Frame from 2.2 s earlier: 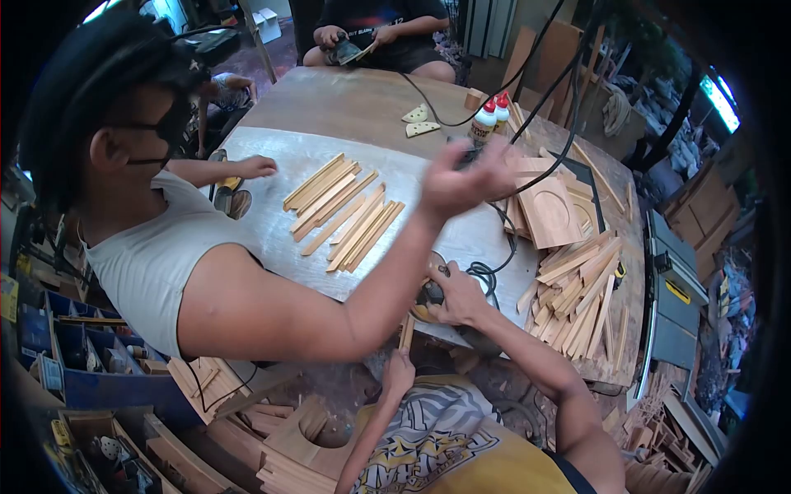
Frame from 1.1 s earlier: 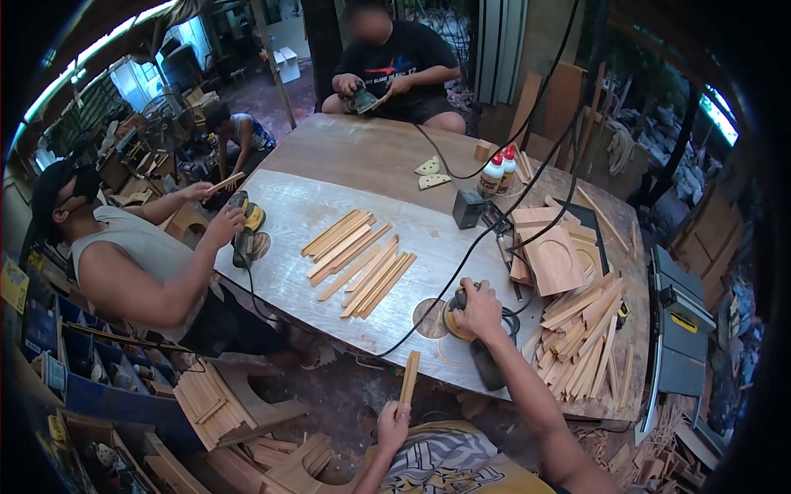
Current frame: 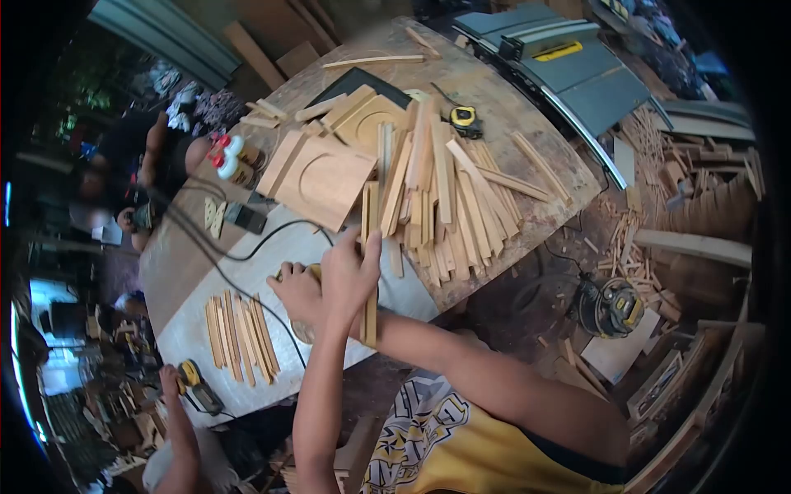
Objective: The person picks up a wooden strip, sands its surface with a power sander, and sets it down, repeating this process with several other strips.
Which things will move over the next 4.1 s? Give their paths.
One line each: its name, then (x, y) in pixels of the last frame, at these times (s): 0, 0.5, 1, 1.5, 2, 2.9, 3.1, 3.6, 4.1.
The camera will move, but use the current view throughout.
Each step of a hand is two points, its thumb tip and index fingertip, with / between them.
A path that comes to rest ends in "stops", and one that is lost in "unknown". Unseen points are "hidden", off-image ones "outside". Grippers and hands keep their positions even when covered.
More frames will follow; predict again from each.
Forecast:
yellow and black power sander: (311, 287) (322, 269) (293, 290) (291, 294) (291, 293) (312, 304) (321, 321) (322, 347) (321, 348)
grooved wooden strip: (267, 336) (267, 336) (267, 336) (237, 322) (252, 329) (350, 337) (348, 337) (352, 351) (351, 349)
left hand: (376, 228)/(365, 235) (373, 234)/(367, 220) (272, 352)/(265, 353) (240, 343)/(234, 344) (260, 352)/(253, 349) (356, 362)/(370, 362) (348, 365)/(363, 365) stops
right hand: (290, 292)/(281, 279) (296, 284)/(287, 270) (284, 290)/(270, 266) (284, 294)/(271, 264) (284, 295)/(268, 269) (308, 304)/(281, 286) (324, 321)/(294, 305) (331, 349)/(300, 336) (328, 347)/(300, 336)

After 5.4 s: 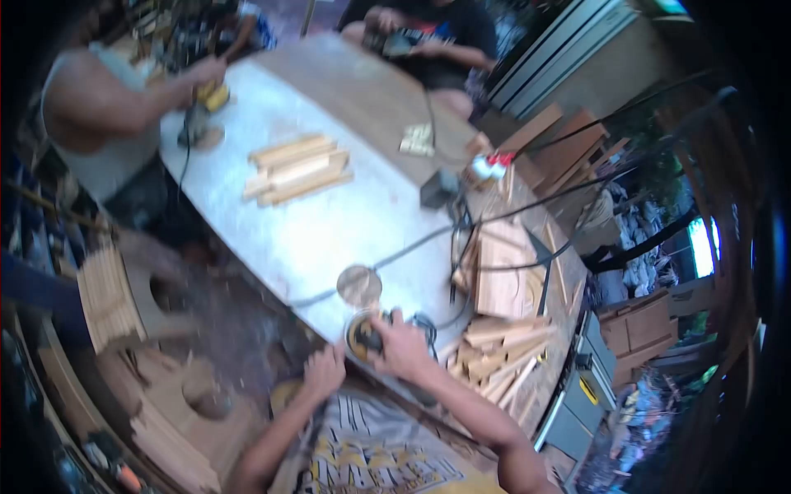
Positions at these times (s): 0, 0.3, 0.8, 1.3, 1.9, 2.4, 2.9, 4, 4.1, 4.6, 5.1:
yellow and black power sander: (368, 336) (365, 338) (366, 338) (361, 340) (376, 332) (398, 322) (410, 303) stops
grooved wooden strip: (340, 350) (341, 347) (342, 349) (341, 350) (351, 359) (336, 357) (263, 258) (404, 146) (407, 145) (420, 202) (366, 301)
left hand: (340, 346)/(331, 350) (343, 345)/(336, 352) (344, 341)/(339, 351) (344, 341)/(339, 352) (345, 349)/(337, 362) (321, 367)/(304, 374) (283, 301)/(283, 286) (432, 178)/(416, 156) (435, 180)/(421, 152) (440, 222)/(421, 207) (350, 295)/(337, 280)
right hand: (372, 352)/(370, 314) (361, 356)/(360, 321) (363, 354)/(361, 319) (363, 354)/(360, 317) (375, 348)/(374, 309) (399, 329)/(403, 295) (404, 300)/(415, 272) (413, 294)/(429, 270) stops

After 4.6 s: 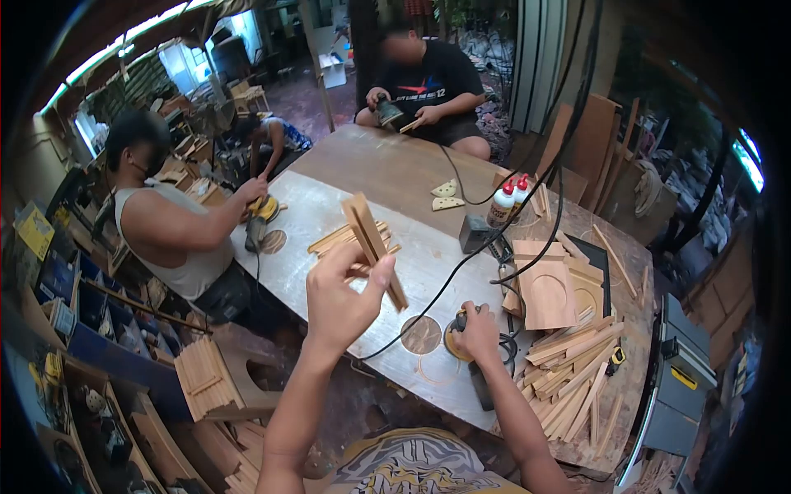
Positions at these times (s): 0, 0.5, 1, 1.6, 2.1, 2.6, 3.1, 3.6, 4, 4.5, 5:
yellow and black power sander: (461, 335) (462, 336) (454, 338) (424, 358) (421, 360) (420, 365) (430, 362) (448, 348) (440, 347) (453, 341) (440, 343)
grooved wooden strip: (374, 251) (396, 334) (414, 387) (407, 385) (411, 383) (410, 387) (409, 377) stops
left hand: (390, 259)/(379, 253) (382, 332)/(371, 322) (393, 394)/(392, 403) (397, 387)/(391, 399) (402, 382)/(397, 392) (395, 375)/(390, 392) (391, 369)/(388, 386) stops
right hand: (457, 329)/(467, 305) (457, 330)/(467, 307) (452, 331)/(461, 302) (425, 357)/(424, 329) (425, 364)/(417, 337) (425, 369)/(418, 343) (437, 368)/(432, 341) (450, 348)/(452, 320) (442, 348)/(441, 321) (453, 337)/(455, 311) (439, 343)/(439, 316)

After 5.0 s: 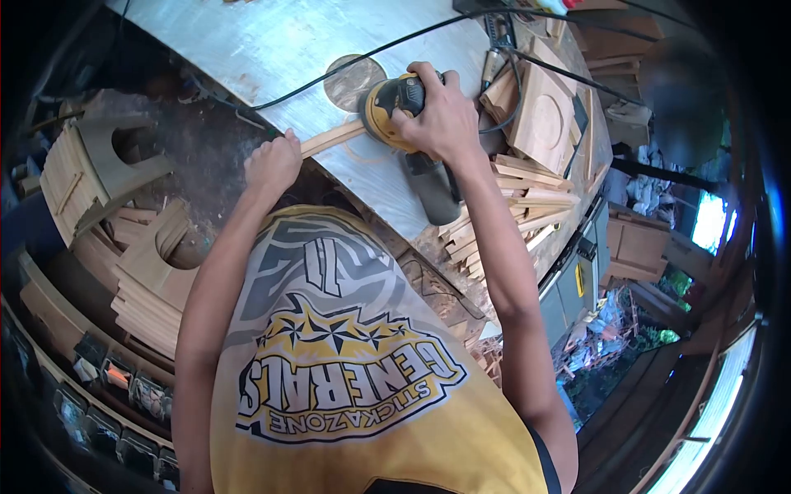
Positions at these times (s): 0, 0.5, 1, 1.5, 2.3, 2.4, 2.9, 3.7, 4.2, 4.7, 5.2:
yellow and black power sander: (399, 109) (383, 126) (447, 134) (389, 133) (376, 151) (362, 158) (437, 135) (440, 106) (448, 131) (443, 91) (435, 85)
grooved wooden strip: (330, 138) (334, 151) (334, 150) (323, 153) (331, 167) (323, 168) (269, 121) (501, 92) (563, 210) hidden hidden
left hand: (291, 128)/(282, 151) (305, 133)/(294, 159) (295, 138)/(278, 163) (285, 137)/(274, 159) (305, 147)/(295, 166) (308, 147)/(297, 166) (227, 159)/(211, 179) (476, 188)/(421, 187) (549, 219)/(537, 204) (371, 4)/outside (296, 7)/outside
right hand: (400, 108)/(412, 67) (386, 128)/(392, 82) (446, 132)/(461, 94) (393, 138)/(405, 93) (377, 161)/(385, 115) (369, 170)/(376, 121) (441, 129)/(461, 95) (418, 96)/(431, 66) (439, 94)/(451, 78) (431, 96)/(460, 70) (433, 81)/(469, 66)

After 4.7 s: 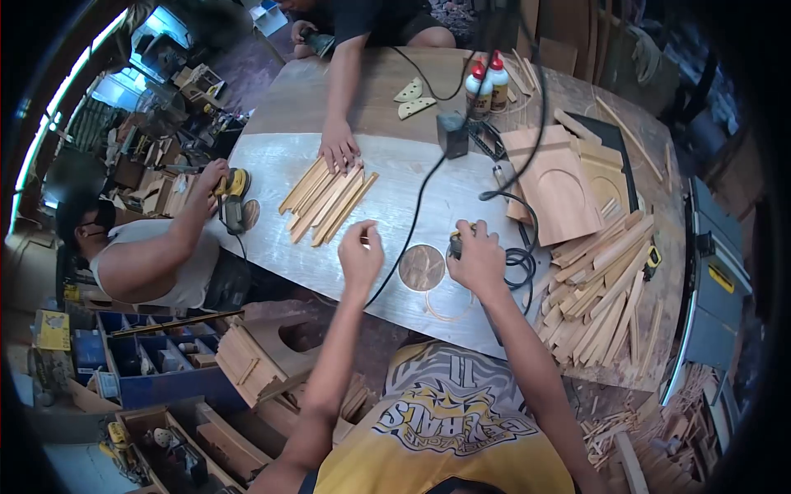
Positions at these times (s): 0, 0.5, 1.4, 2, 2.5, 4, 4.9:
yellow and black power sander: (461, 249) (453, 249) (457, 240) (447, 243) (449, 242) (443, 259) (428, 313)
grooved wooden strip: (352, 207) (351, 215) (322, 211) (308, 260) (386, 285) (421, 314) (420, 312)
left hand: (377, 231)/(375, 223) (354, 234)/(347, 222) (331, 238)/(328, 229) (345, 249)/(332, 238) (389, 276)/(367, 274) (407, 333)/(404, 339) (394, 316)/(400, 332)
right hand: (456, 258)/(462, 226) (451, 247)/(465, 218) (446, 250)/(451, 218) (442, 255)/(442, 222) (443, 255)/(444, 222) (436, 254)/(439, 221) (432, 319)/(424, 285)

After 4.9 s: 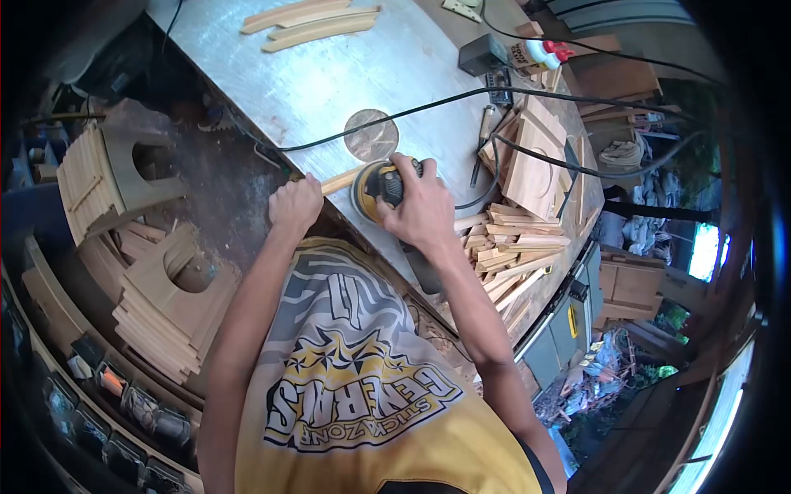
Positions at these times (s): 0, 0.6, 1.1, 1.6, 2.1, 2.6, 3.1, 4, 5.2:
yellow and black power sander: (384, 190) (364, 187) (361, 182) (436, 174) (364, 184) (355, 192) (367, 197) (412, 171) (352, 180)
grooved wooden strip: (339, 183) (334, 185) (332, 189) (355, 185) (331, 192) (332, 198) (333, 203) (349, 187) hidden
right hand: (385, 198)/(399, 157) (366, 191)/(374, 150) (363, 187)/(371, 147) (434, 171)/(451, 136) (364, 192)/(374, 153) (355, 204)/(362, 162) (368, 204)/(376, 165) (410, 172)/(423, 136) (348, 192)/(353, 156)

